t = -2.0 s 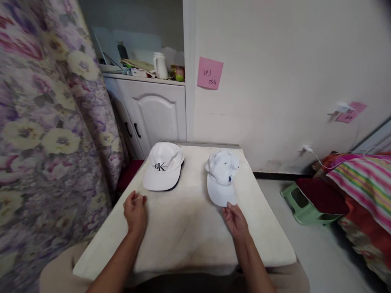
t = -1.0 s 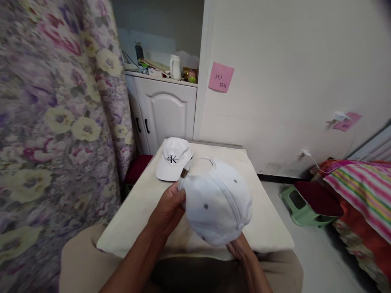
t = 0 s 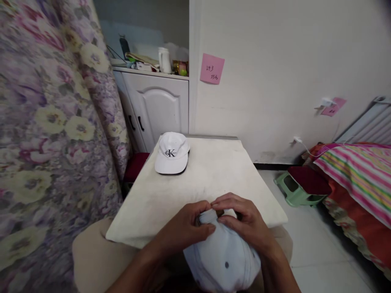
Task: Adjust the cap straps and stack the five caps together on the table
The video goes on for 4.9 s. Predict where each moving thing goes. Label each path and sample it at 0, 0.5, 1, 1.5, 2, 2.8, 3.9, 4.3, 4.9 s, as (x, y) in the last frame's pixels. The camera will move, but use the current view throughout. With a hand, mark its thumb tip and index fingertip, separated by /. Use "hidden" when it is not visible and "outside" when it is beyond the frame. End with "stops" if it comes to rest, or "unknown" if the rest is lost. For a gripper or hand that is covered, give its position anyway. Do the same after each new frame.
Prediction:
light blue baseball cap with dark logo: (222, 254) (219, 254) (216, 261) (211, 256) (213, 252) (215, 252) (216, 251) (216, 241) (213, 223)
left hand: (216, 227)/(212, 224) (213, 228)/(213, 210) (214, 232)/(212, 214) (211, 222)/(208, 227) (207, 217)/(203, 221) (215, 213)/(210, 219) (212, 216)/(208, 224) (203, 205)/(201, 212) (192, 186)/(195, 189)
right hand: (219, 219)/(212, 208) (215, 222)/(214, 216) (216, 231)/(222, 226) (214, 215)/(210, 212) (222, 210)/(222, 210) (211, 215)/(219, 218) (217, 207)/(221, 216) (237, 198)/(235, 206) (235, 184)/(231, 186)

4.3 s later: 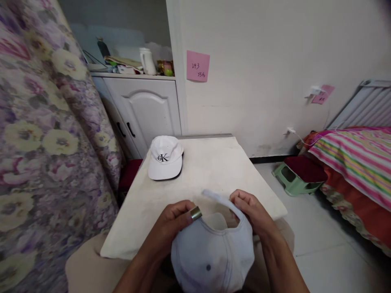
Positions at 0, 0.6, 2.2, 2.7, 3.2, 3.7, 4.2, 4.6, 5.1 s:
light blue baseball cap with dark logo: (213, 251) (209, 231) (204, 205) (208, 201) (181, 141) (160, 144) (160, 151) (161, 152) (163, 152)
left hand: (196, 214)/(195, 220) (184, 194)/(189, 195) unknown
right hand: (233, 200)/(232, 208) (229, 186)/(226, 189) (219, 194)/(214, 190) (220, 192)/(212, 192) (220, 193)/(218, 189) (217, 193)/(216, 190) stops

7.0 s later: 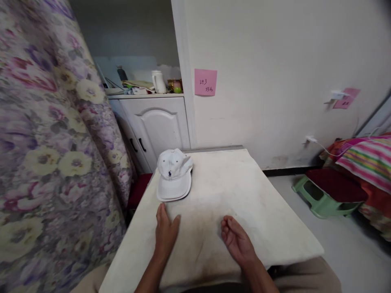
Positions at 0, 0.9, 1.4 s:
left hand: (177, 214)/(164, 203) (197, 239)/(202, 223) (196, 242)/(195, 223)
right hand: (228, 222)/(226, 219) (245, 223)/(246, 212) (287, 223)/(294, 213)

